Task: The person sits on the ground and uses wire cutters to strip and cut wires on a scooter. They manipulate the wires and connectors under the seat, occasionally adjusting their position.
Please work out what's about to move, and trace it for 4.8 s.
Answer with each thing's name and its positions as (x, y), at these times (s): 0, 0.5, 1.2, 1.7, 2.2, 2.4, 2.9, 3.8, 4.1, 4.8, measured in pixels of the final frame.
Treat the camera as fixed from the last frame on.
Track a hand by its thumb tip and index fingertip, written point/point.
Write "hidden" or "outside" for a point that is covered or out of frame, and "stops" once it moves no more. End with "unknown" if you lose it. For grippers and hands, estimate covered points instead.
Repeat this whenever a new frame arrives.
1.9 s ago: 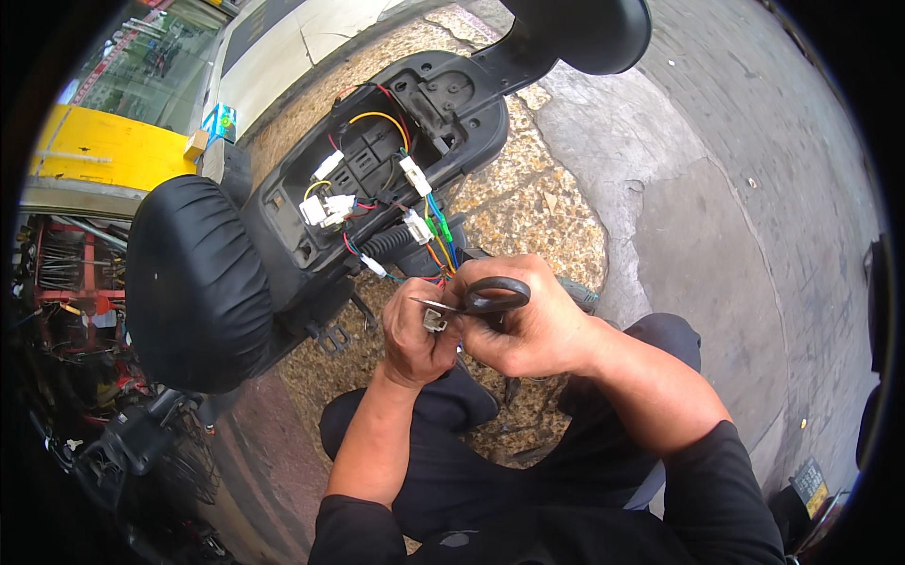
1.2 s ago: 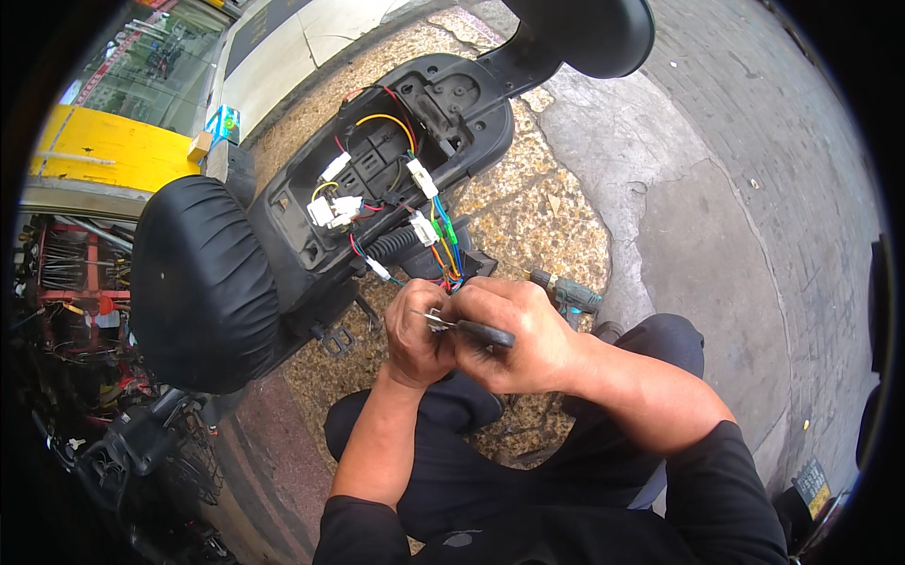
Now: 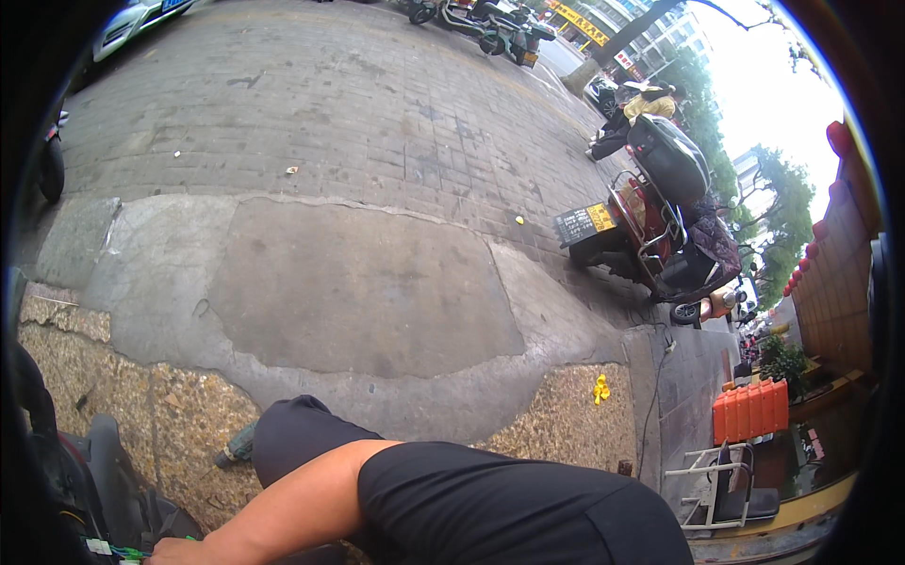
black-handled scissors: hidden hidden (170, 558) outside outside outside outside outside outside outside
left hand: outside (178, 564)/outside outside outside outside outside outside outside outside outside
right hand: outside outside outside/(159, 562) outside outside outside outside outside stops

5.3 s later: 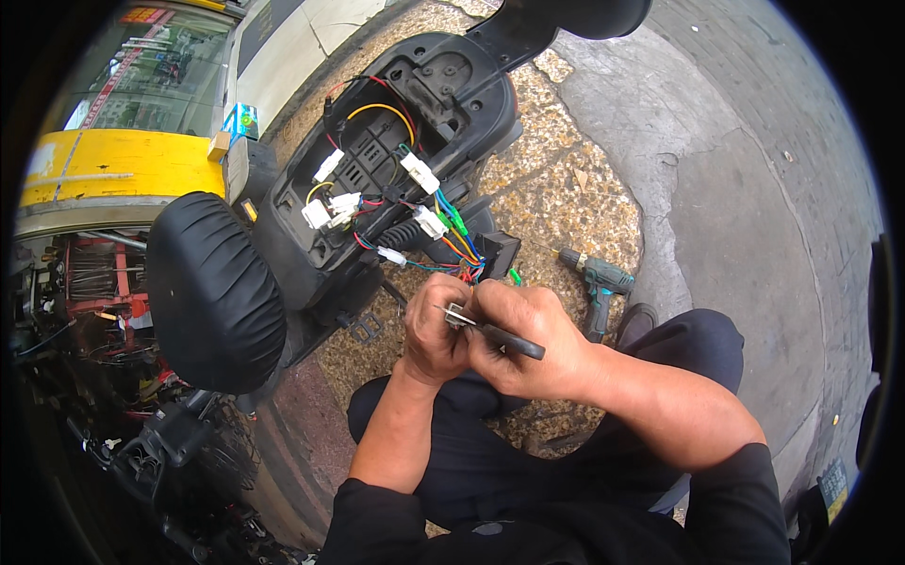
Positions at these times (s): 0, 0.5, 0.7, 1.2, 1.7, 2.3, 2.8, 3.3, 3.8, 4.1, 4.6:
black-handled scissors: (493, 333) (495, 337) (496, 338) (493, 339) (486, 356) (506, 307) (519, 289) (525, 273) (500, 261) (519, 242) (521, 298)
small white plastic connector: (455, 315) (455, 316) (455, 317) (455, 318) (455, 312) (473, 294) (482, 293) (488, 293) (469, 300) (466, 296) (495, 279)
left hand: (492, 315)/(465, 298) (496, 320)/(466, 300) (497, 320)/(465, 299) (496, 321)/(466, 299) (492, 316)/(464, 304) (485, 307)/(477, 282) (483, 307)/(478, 275) (498, 305)/(490, 274) (494, 299)/(482, 280) (481, 297)/(473, 269) (498, 298)/(488, 259)
right hand: (473, 343)/(480, 315) (474, 348)/(479, 317) (473, 347)/(479, 318) (471, 350)/(479, 320) (470, 351)/(474, 323) (488, 325)/(493, 298) (495, 304)/(508, 295) (502, 297)/(510, 286) (491, 292)/(498, 278) (506, 248)/(514, 245) (495, 290)/(501, 270)

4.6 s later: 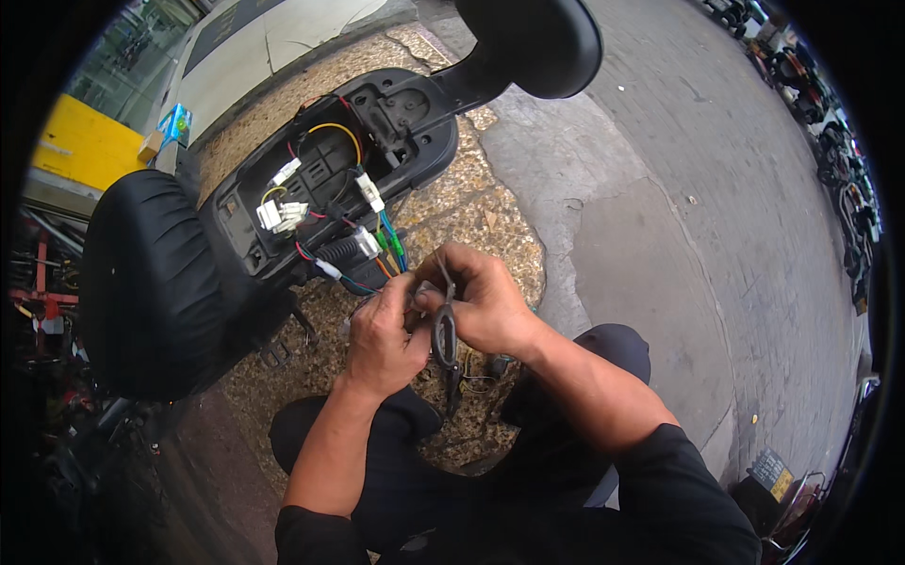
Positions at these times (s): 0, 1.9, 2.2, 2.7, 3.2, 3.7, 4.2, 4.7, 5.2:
black-handled scissors: (445, 314) (473, 301) (459, 300) (437, 314) (438, 306) (468, 253) (469, 251) (465, 279) (437, 299)
small white plastic connector: (420, 297) (377, 310) (382, 310) (390, 319) (384, 309) (320, 289) (372, 317) (389, 305) (392, 300)
multicolored wire harness with plugs: (397, 275) (396, 276) (396, 275) (394, 271) (399, 268) (374, 268) stops
left hand: (423, 315)/(415, 278) (397, 309)/(394, 294) (400, 311)/(398, 291) (406, 322)/(404, 303) (403, 311)/(399, 296) (329, 274)/(340, 258) (363, 293)/(384, 308) (376, 289)/(396, 286) (375, 283)/(392, 284)
right hand: (422, 305)/(428, 287) (434, 307)/(422, 285) (437, 320)/(434, 307) (427, 330)/(425, 314) (423, 321)/(423, 306) (431, 263)/(431, 261) (433, 257)/(432, 261) (429, 285)/(432, 286) (415, 305)/(417, 301)

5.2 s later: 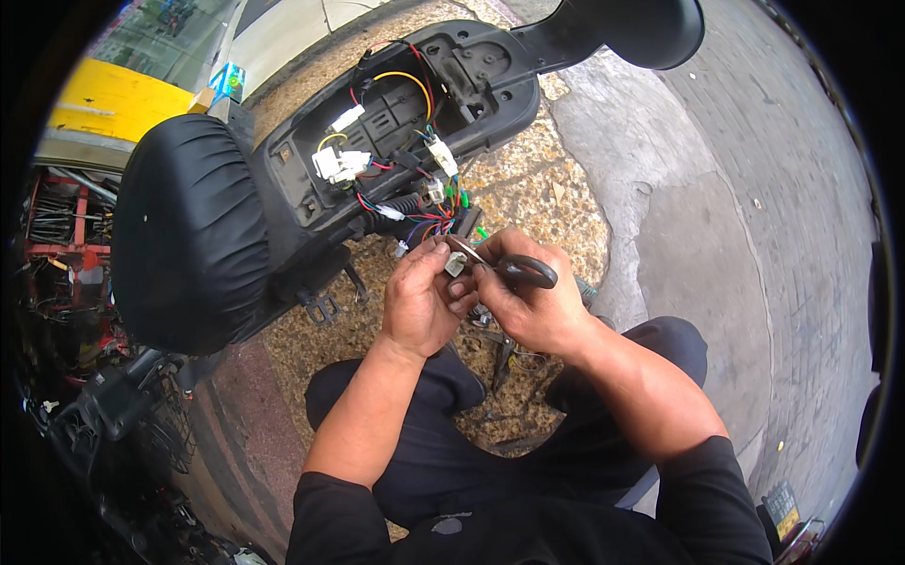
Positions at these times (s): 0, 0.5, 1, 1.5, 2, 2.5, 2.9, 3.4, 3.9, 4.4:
black-handled scissors: (505, 268) (497, 276) (501, 277) (509, 269) (518, 253) (528, 230) (527, 230) (561, 202) (526, 220) (493, 234)
small white plastic connector: (455, 264) (462, 265) (467, 256) (473, 258) (479, 262) (480, 261) (480, 264) (469, 251) (392, 229) (368, 257)
multicolored wire harness with plugs: (438, 226) (438, 226) (438, 226) (438, 226) (438, 226) (438, 226) (438, 226) (438, 226) (438, 226) (424, 241)
left hand: (438, 245)/(458, 247) (450, 246)/(466, 245) (451, 246)/(469, 242) (466, 270)/(471, 237) (481, 273)/(478, 251) (487, 268)/(496, 249) (486, 273)/(498, 252) (471, 263)/(476, 247) (376, 226)/(405, 222) (344, 262)/(364, 232)
right hand: (481, 272)/(483, 268) (475, 281)/(492, 269) (479, 278)/(492, 267) (485, 269)/(497, 264) (499, 261)/(518, 263) (508, 259)/(508, 249) (501, 254)/(512, 255) (516, 214)/(516, 195) (485, 240)/(489, 231) (455, 255)/(452, 247)

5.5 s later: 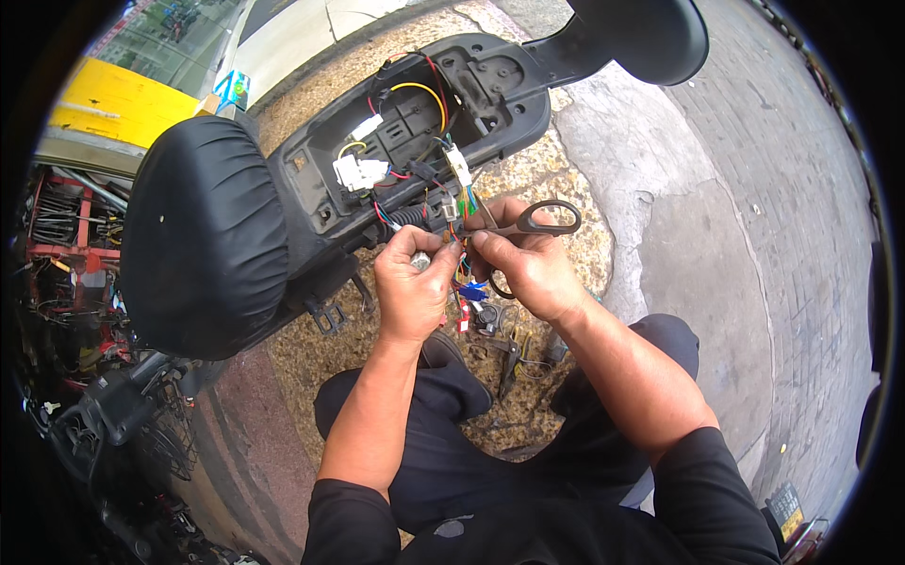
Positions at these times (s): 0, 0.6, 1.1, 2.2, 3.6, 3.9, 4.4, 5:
black-handled scissors: (516, 230) (507, 234) (496, 237) (488, 243) (500, 237) (505, 234) (514, 235) (532, 236)
small white plastic connector: (420, 261) hidden hidden hidden (410, 262) (408, 262) (418, 267) (445, 254)
multicolored wire harness with plugs: (462, 251) (454, 253) (451, 253) (447, 256) (453, 252) (452, 248) (459, 246) (481, 238)
left hand: (455, 243)/(446, 251) (430, 241)/(436, 233) (422, 249)/(427, 233) (423, 249)/(428, 233) (439, 256)/(438, 241) (439, 252)/(435, 241) (448, 249)/(443, 237) (473, 238)/(465, 229)
right hand: (475, 238)/(469, 231) (470, 243)/(464, 235) (458, 247)/(451, 237) (450, 252)/(443, 245) (463, 248)/(460, 246) (466, 245)/(463, 241) (475, 243)/(473, 237) (496, 237)/(497, 232)

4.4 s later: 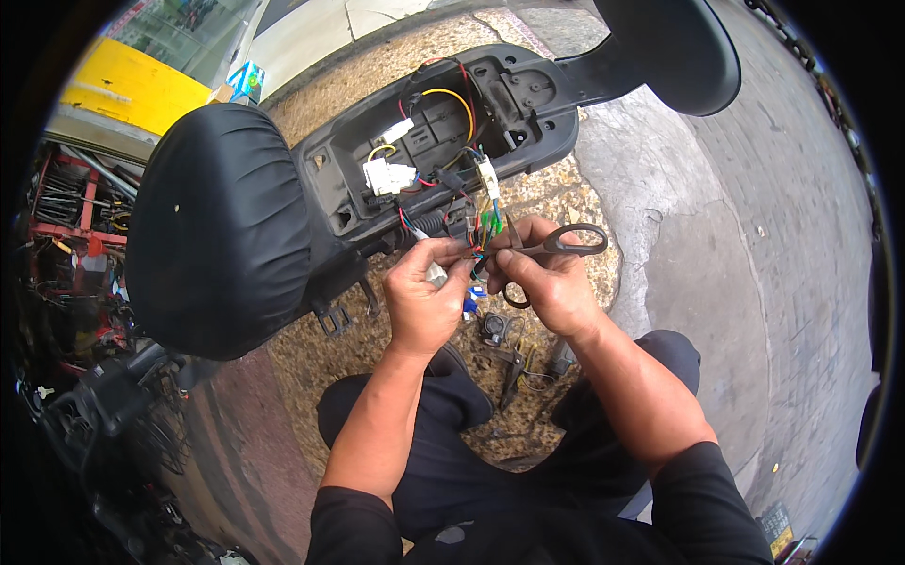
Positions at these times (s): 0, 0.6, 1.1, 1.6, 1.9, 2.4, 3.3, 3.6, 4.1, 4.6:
black-handled scissors: (536, 250) (552, 252) (555, 243) (555, 238) (555, 237) (558, 228) (569, 227) (569, 224) (554, 235) (551, 239)
small white plastic connector: (436, 275) (464, 264) (472, 256) (472, 255) (472, 255) (479, 252) hidden hidden (474, 255) (472, 255)
multicolored wire harness with plugs: (479, 257) (502, 251) (506, 239) (508, 236) (510, 234) (514, 229) (520, 224) (522, 224) (510, 235) (508, 235)
left hand: (467, 259)/(463, 247) (493, 250)/(486, 240) (500, 235)/(485, 228) (498, 230)/(485, 224) (500, 231)/(487, 225) (504, 227)/(498, 214) (513, 228)/(514, 221) (514, 233)/(515, 227) (499, 235)/(496, 222) (498, 237)/(492, 225)
right hand: (496, 255)/(495, 250) (517, 251)/(517, 245) (528, 234)/(525, 232) (526, 230)/(524, 229) (527, 227)/(525, 227) (525, 221)/(523, 212) (536, 226)/(533, 215) (535, 226)/(531, 215) (527, 233)/(522, 236) (524, 234)/(517, 235)

